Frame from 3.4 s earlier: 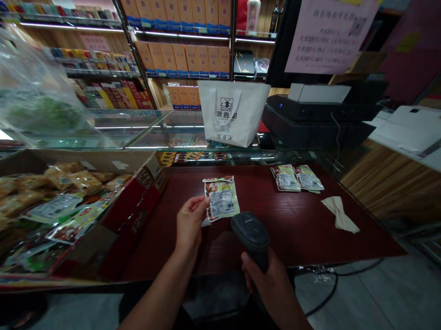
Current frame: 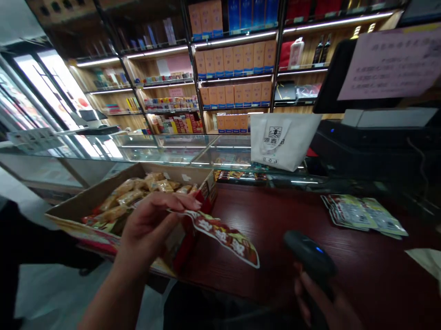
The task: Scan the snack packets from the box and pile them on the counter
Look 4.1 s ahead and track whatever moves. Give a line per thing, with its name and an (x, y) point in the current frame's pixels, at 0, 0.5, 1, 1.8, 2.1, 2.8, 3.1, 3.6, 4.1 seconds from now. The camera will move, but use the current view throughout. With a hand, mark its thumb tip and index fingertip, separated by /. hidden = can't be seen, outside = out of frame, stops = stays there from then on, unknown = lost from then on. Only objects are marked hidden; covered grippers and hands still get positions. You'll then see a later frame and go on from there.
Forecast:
black handheld barcode scanner: (311, 259) (300, 270) (318, 265) (339, 262) (331, 252) (333, 265) (335, 268) (306, 266) (312, 263)
green chicken wing snack packet: (224, 237) (270, 282) (281, 279) (277, 250) (283, 291) (287, 251) (274, 225) (276, 213) (282, 211)
left hand: (185, 214)/(180, 210) (249, 230)/(240, 228) (262, 249)/(266, 236) (269, 263)/(272, 260) (263, 282)/(264, 282) (282, 260)/(277, 240) (265, 230)/(258, 226) (266, 218)/(259, 216) (271, 216)/(264, 214)
right hand: (300, 272)/(290, 274) (290, 288)/(284, 290) (299, 288)/(295, 273) (323, 267)/(319, 259) (311, 267)/(311, 257) (305, 264)/(313, 271) (314, 272)/(314, 272) (297, 277)/(298, 289) (304, 272)/(303, 283)

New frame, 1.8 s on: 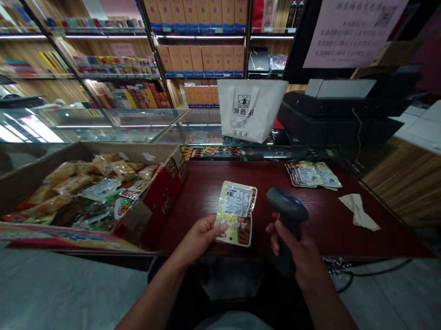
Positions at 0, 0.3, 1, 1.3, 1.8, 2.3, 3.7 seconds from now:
black handheld barcode scanner: (287, 214) (283, 209) (285, 218) (285, 220) (264, 223) (269, 220) hidden
green chicken wing snack packet: (236, 214) (239, 246) (246, 214) (234, 193) (237, 183) (242, 181) (279, 174)
left hand: (231, 227)/(236, 224) (225, 243)/(227, 243) (243, 222)/(241, 207) (229, 200)/(224, 198) (231, 189)/(226, 189) (236, 187)/(230, 187) (258, 182)/(254, 181)
right hand: (275, 220)/(274, 216) (266, 223)/(269, 216) (264, 222)/(270, 226) (270, 227)/(270, 227) (255, 233)/(257, 242) (262, 228)/(262, 237) unknown

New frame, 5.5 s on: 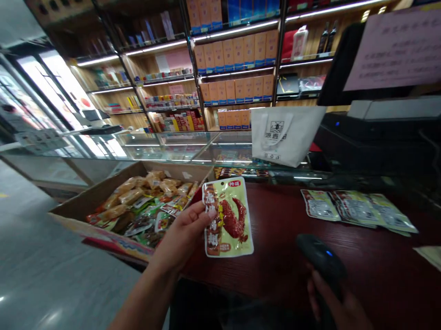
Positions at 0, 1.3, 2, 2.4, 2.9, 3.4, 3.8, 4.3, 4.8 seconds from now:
black handheld barcode scanner: (322, 262) (333, 274) (357, 273) (309, 280) (332, 262) (299, 269) (299, 261) (302, 262) (353, 268)
green chicken wing snack packet: (228, 217) (288, 276) (278, 276) (279, 319) (284, 260) (255, 205) (257, 202) (259, 203) (300, 199)
left hand: (224, 215)/(228, 207) (270, 270)/(272, 269) (265, 260)/(261, 249) (286, 270)/(282, 254) (275, 273)/(271, 274) (253, 222)/(249, 222) (252, 219)/(248, 219) (255, 220)/(250, 220) (298, 204)/(290, 206)
right hand: (311, 272)/(306, 280) (310, 289)/(310, 274) (330, 279)/(334, 270) (291, 304)/(295, 284) (306, 272)/(312, 263) (291, 285)/(293, 298) (290, 277)/(291, 291) (291, 278)/(294, 291) (341, 276)/(338, 293)

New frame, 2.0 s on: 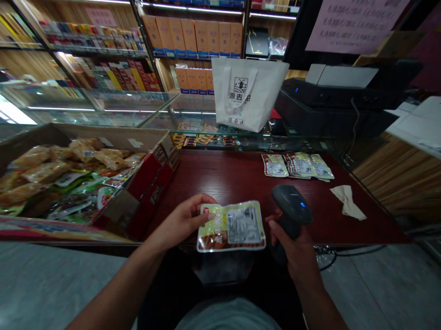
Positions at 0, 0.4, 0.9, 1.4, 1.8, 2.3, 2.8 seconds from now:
black handheld barcode scanner: (290, 212) (256, 225) (274, 208) (249, 217) (250, 212) (251, 212) (288, 208)
green chicken wing snack packet: (231, 226) (230, 258) (238, 214) (213, 170) (214, 167) (217, 167) (257, 163)
left hand: (219, 217)/(217, 208) (237, 220)/(236, 209) (229, 225)/(227, 227) (210, 186)/(207, 187) (209, 184)/(206, 185) (212, 184)/(208, 185) (255, 168)/(248, 171)
right hand: (271, 220)/(276, 214) (241, 244)/(246, 230) (254, 219)/(261, 212) (241, 230)/(243, 240) (240, 225)/(242, 235) (241, 226)/(244, 235) (279, 216)/(276, 228)

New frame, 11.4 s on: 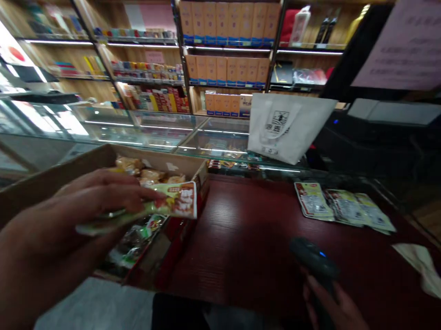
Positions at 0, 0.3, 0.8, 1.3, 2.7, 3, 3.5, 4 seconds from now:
black handheld barcode scanner: (316, 266) (331, 272) (343, 267) (352, 272) (326, 292) (321, 286) (332, 280) (414, 303)
green chicken wing snack packet: (152, 205) (289, 277) (312, 320) (295, 279) (276, 223) (280, 217) (298, 215) (324, 194)
left hand: (139, 223)/(151, 205) (256, 278)/(267, 287) (288, 312)/(289, 310) (279, 281)/(265, 263) (259, 218)/(249, 215) (263, 213)/(254, 211) (279, 210)/(268, 207) (314, 183)/(310, 184)
right hand: (306, 276)/(300, 276) (320, 283)/(311, 290) (322, 282)/(314, 265) (335, 286)/(326, 275) (320, 318)/(312, 325) (315, 309)/(312, 315) (328, 304)/(325, 311) (411, 316)/(384, 324)

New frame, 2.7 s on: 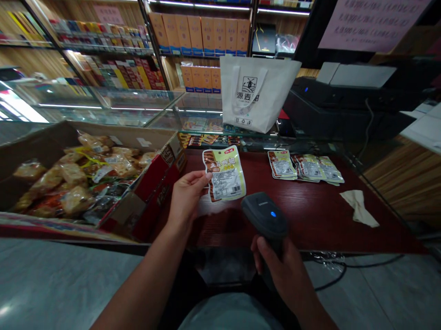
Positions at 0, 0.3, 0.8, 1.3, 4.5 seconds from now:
black handheld barcode scanner: (266, 222) (262, 218) (274, 215) (328, 221) hidden
green chicken wing snack packet: (225, 173) (231, 170) (248, 168) (286, 159) (289, 158)
left hand: (216, 174)/(210, 176) (221, 172)/(217, 172) (236, 169)/(230, 169) (279, 150)/(277, 152) (146, 150)/(146, 158)
right hand: (256, 236)/(255, 245) (253, 231)/(255, 239) (265, 228)/(267, 236) (322, 227)/(309, 239) unknown

